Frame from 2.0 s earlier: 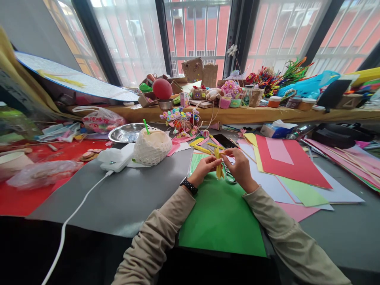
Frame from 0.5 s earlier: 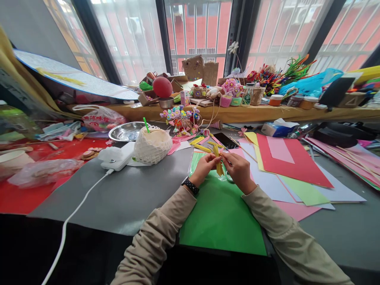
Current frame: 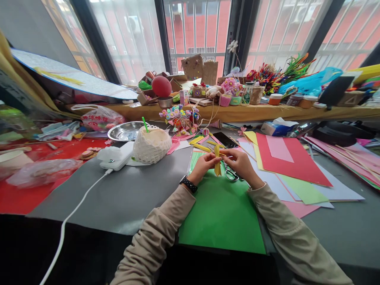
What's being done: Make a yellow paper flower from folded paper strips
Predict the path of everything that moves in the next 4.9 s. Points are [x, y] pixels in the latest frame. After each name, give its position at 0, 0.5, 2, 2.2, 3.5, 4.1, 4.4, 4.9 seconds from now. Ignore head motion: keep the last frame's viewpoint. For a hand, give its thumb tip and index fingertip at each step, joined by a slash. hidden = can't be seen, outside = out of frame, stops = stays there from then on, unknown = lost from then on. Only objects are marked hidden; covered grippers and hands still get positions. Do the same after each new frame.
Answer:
folded yellow paper bundle: [217, 159] [218, 160] [219, 155] stops
left hand: [223, 159]/[219, 160] [223, 161]/[221, 160] [218, 156]/[217, 155] [219, 158]/[219, 157] [221, 158]/[219, 151] [219, 158]/[219, 157] stops

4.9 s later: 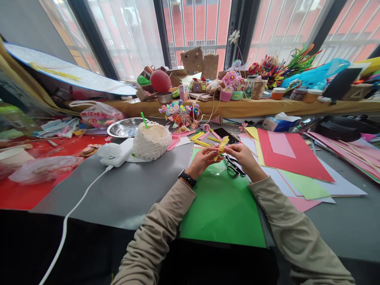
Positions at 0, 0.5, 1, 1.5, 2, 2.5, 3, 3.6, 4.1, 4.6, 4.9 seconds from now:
folded yellow paper bundle: [221, 149] [220, 148] [221, 148] [222, 149] [219, 154] [218, 158] [221, 154] [220, 154] stops
left hand: [218, 153]/[217, 151] [217, 152]/[217, 151] [218, 153]/[216, 151] [222, 157]/[221, 147] [212, 144]/[212, 146] [217, 147]/[215, 148] [225, 158]/[222, 157] [223, 156]/[222, 158] [222, 156]/[222, 157] stops

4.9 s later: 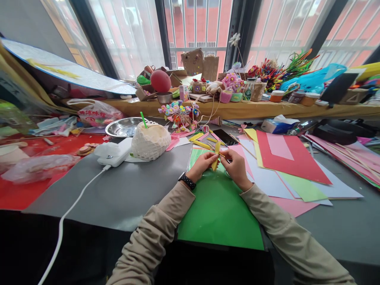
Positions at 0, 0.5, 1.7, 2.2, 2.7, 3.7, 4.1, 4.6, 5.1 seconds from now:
right hand: [220, 156]/[219, 154] [221, 155]/[218, 150] [222, 151]/[224, 148] [222, 152]/[224, 148] [221, 152]/[221, 152] [221, 153]/[221, 153] [223, 153]/[222, 153] [224, 153]/[222, 147] [224, 154]/[221, 151]

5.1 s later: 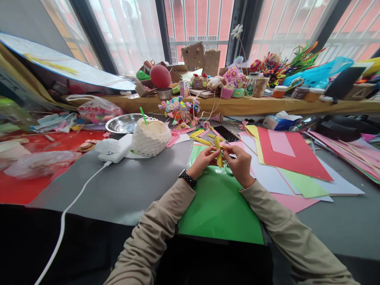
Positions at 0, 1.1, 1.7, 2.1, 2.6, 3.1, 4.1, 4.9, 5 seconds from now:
left hand: [222, 152]/[220, 153] [214, 149]/[215, 146] [211, 146]/[213, 145] [212, 145]/[212, 145] [216, 149]/[216, 147] [218, 148]/[219, 153] [220, 153]/[223, 152] stops

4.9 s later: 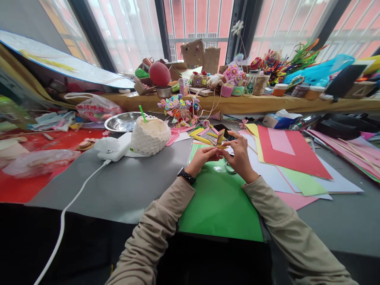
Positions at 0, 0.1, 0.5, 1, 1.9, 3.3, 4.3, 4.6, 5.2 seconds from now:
folded yellow paper bundle: [219, 144] [220, 144] [222, 145] [222, 145] [220, 148] [219, 147] [218, 147] [215, 148] [213, 150]
left hand: [220, 150]/[222, 152] [220, 149]/[222, 152] [222, 150]/[221, 157] [220, 148]/[219, 157] [219, 149]/[219, 156] [217, 149]/[211, 145] [219, 149]/[211, 143] [219, 149]/[214, 146] [221, 154]/[216, 150]
right hand: [222, 149]/[221, 146] [221, 149]/[222, 147] [222, 149]/[222, 149] [222, 149]/[223, 148] [223, 148]/[223, 147] [227, 146]/[229, 144] [222, 150]/[223, 146] [218, 153]/[220, 149] [220, 154]/[220, 151]

